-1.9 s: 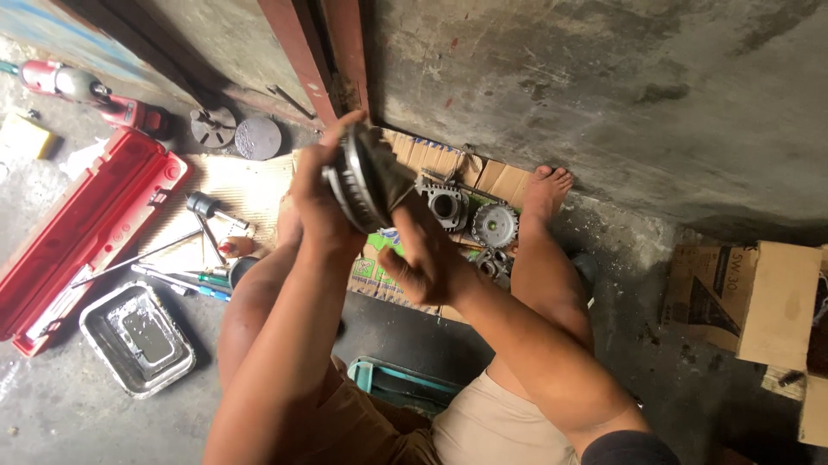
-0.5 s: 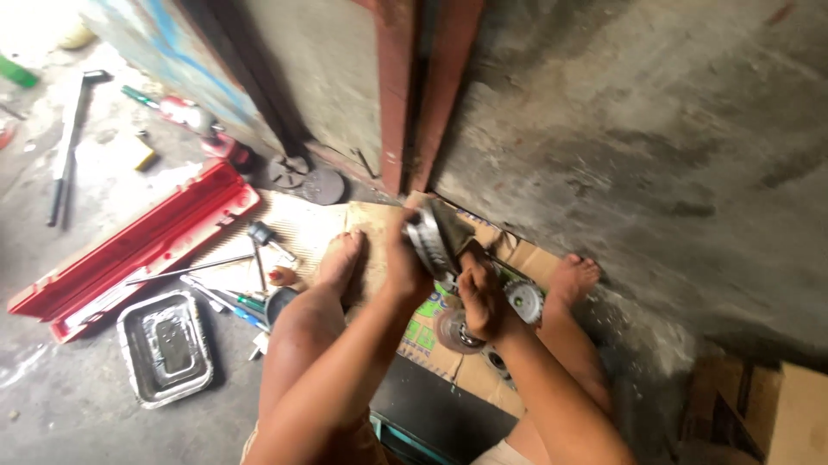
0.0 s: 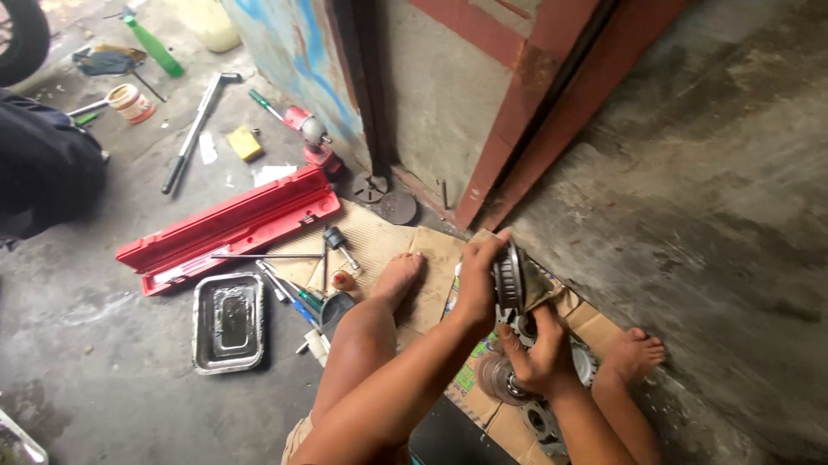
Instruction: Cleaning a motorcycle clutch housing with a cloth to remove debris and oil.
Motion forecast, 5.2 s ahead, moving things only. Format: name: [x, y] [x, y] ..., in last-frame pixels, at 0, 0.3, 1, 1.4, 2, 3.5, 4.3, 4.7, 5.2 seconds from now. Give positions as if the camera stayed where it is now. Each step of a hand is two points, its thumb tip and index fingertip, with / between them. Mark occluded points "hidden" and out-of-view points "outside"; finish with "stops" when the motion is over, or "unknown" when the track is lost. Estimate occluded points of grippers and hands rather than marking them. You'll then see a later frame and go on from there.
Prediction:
round metal clutch housing: [510, 278] [534, 298] [519, 288] [529, 297] [516, 287] [540, 302] [526, 292] [538, 302] [540, 302]
olive-brown cleaning cloth: [537, 282] [557, 281] [544, 292] [555, 294] [540, 295] [562, 287] [548, 301] [559, 301] [563, 291]
left hand: [498, 238]/[498, 252] [530, 258]/[543, 278] [509, 257]/[524, 257] [521, 263]/[530, 257] [504, 251]/[510, 259] [546, 271]/[537, 262] [527, 254]/[522, 247] [559, 274]/[529, 255] [556, 273]/[532, 261]
right hand: [504, 328]/[513, 300] [525, 328]/[529, 302] [528, 353]/[528, 293] [539, 353]/[537, 297] [527, 345]/[530, 287] [552, 325]/[535, 304] [538, 344]/[525, 291] [562, 327]/[547, 302] [546, 343]/[541, 305]

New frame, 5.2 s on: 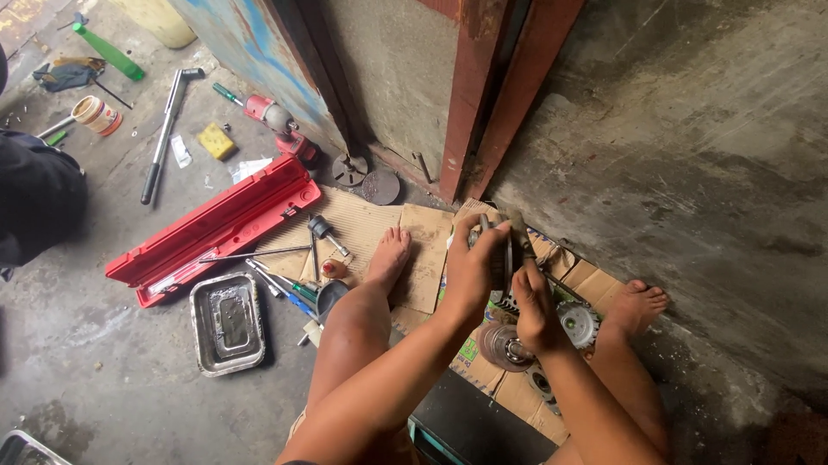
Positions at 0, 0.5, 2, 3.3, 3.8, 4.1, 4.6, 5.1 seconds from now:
round metal clutch housing: [498, 254] [495, 254] [480, 230] [481, 237] [484, 237] [482, 232] [499, 243] [481, 234]
olive-brown cleaning cloth: [520, 239] [516, 237] [517, 240] [515, 247] [518, 239] [522, 245] [540, 248] [512, 258]
left hand: [504, 223]/[486, 215] [495, 219]/[486, 214] [467, 215]/[475, 199] [465, 210]/[484, 212] [465, 203]/[490, 202] [452, 206]/[476, 202] [481, 208]/[501, 205] [462, 206]/[478, 200]
right hand: [512, 294]/[501, 257] [506, 283]/[488, 236] [498, 303]/[499, 224] [498, 313]/[499, 228] [506, 277]/[504, 222] [502, 275]/[499, 226] [527, 253]/[514, 233] [490, 302]/[492, 239]

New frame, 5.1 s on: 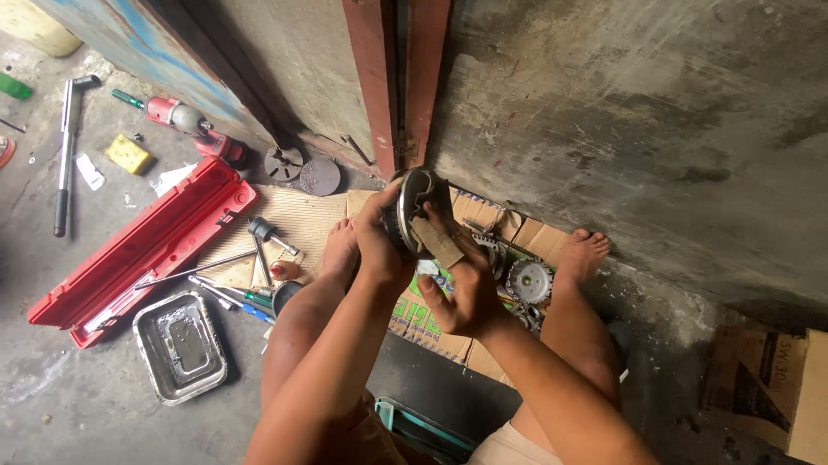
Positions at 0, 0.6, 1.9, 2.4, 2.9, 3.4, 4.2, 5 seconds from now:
round metal clutch housing: [414, 213] [441, 238] [430, 228] [420, 220] [391, 209] [426, 212] [417, 206] [456, 239]
olive-brown cleaning cloth: [437, 232] [463, 209] [455, 223] [450, 219] [414, 237] [434, 231] [471, 211] [497, 208]
left hand: [390, 188]/[407, 179] [438, 216]/[445, 187] [432, 210]/[432, 170] [402, 200]/[416, 160] [353, 187]/[376, 186] [404, 192]/[422, 173] [368, 186]/[398, 158] [419, 218]/[460, 176]
right hand: [421, 280]/[417, 217] [450, 258]/[459, 179] [450, 266]/[444, 196] [451, 250]/[438, 268] [403, 305]/[396, 215] [425, 292]/[419, 207] [486, 223]/[463, 223] [467, 228]/[472, 226]

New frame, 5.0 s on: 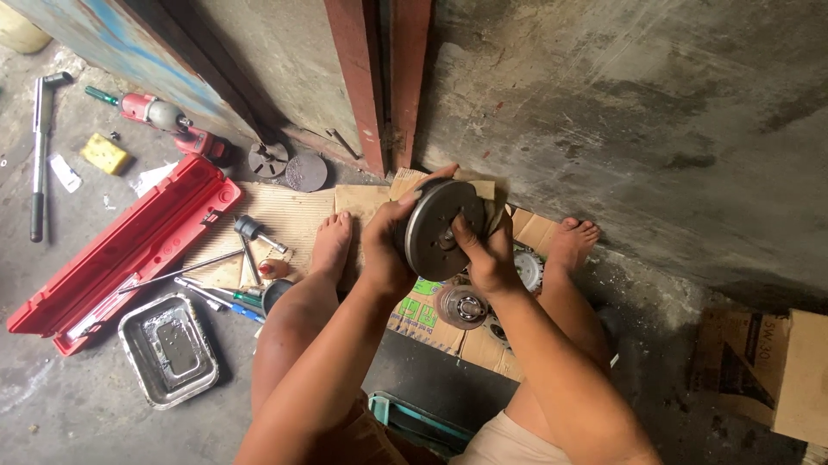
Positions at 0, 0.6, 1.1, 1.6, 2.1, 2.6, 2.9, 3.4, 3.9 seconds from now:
round metal clutch housing: [442, 230] [434, 206] [431, 218] [437, 228] [447, 209] [417, 217] [417, 222] [426, 229] [457, 199]
olive-brown cleaning cloth: [483, 196] [479, 211] [462, 220] [449, 217] [492, 209] [455, 235] [449, 229] [444, 218] [512, 189]
left hand: [404, 210]/[445, 164] [400, 175]/[435, 181] [421, 175]/[404, 175] [433, 197]/[431, 184] [410, 165]/[440, 169] [362, 180]/[413, 200] [373, 194]/[427, 199] [394, 177]/[424, 184] [428, 163]/[443, 160]
right hand: [453, 218]/[458, 215] [432, 212]/[465, 187] [445, 252]/[453, 179] [423, 239]/[450, 244] [463, 213]/[477, 186] [425, 251]/[432, 209] [434, 252]/[425, 207] [419, 244]/[436, 232] [484, 201]/[479, 199]

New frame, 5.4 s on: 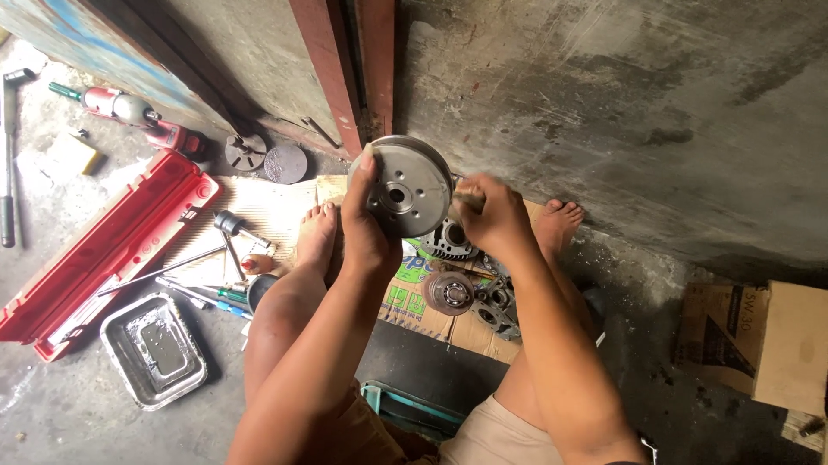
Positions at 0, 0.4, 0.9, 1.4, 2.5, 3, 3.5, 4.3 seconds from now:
round metal clutch housing: [402, 189] [407, 188] [414, 196] [416, 197] [413, 199] [420, 210] stops
olive-brown cleaning cloth: [466, 201] [484, 172] [471, 177] [472, 185] [467, 174] [463, 173] [476, 172] [470, 173]
left hand: [363, 154]/[382, 151] [372, 154]/[386, 152] [386, 154]/[402, 155] [389, 154]/[404, 160] [393, 153]/[400, 164] [442, 171]/[420, 174] [419, 172]/[417, 174] [439, 185]/[415, 185]
right hand: [457, 203]/[459, 187] [463, 171]/[487, 156] [498, 175]/[456, 194] [471, 198]/[446, 180] [448, 203]/[434, 157] [430, 216]/[427, 169] [432, 201]/[437, 172] [433, 210]/[436, 172]

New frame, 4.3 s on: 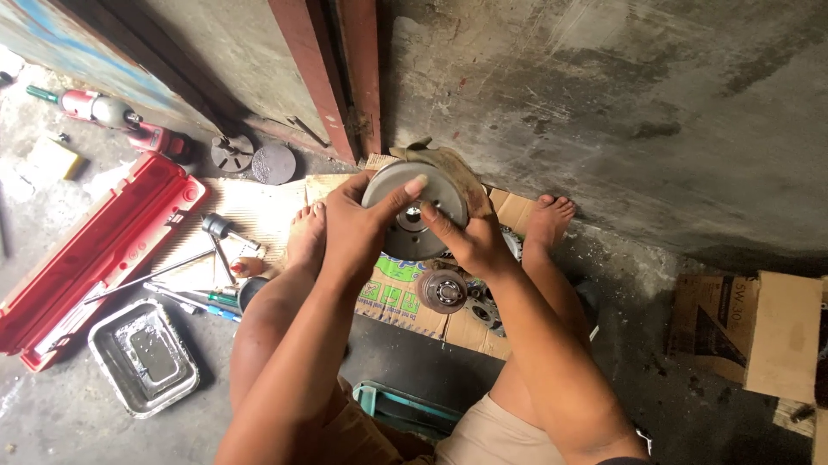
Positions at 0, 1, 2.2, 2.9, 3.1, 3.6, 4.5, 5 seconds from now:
round metal clutch housing: [414, 209] [424, 188] [410, 238] [375, 195] [363, 194] [336, 176] [357, 176] [411, 232]
olive-brown cleaning cloth: [457, 169] [479, 160] [423, 184] [427, 164] [417, 171] [387, 192] [425, 184] [427, 179]
left hand: [425, 182]/[402, 183] [403, 171]/[400, 160] [432, 218]/[409, 199] [342, 160]/[343, 167] [323, 164]/[332, 175] [294, 161]/[321, 170] [334, 134]/[336, 152] [438, 211]/[410, 194]
right hand: [420, 208]/[422, 169] [409, 202]/[436, 152] [418, 233]/[406, 207] [407, 225]/[403, 167] [391, 236]/[397, 173] [365, 269]/[376, 246] [430, 220]/[404, 180] [456, 211]/[428, 191]

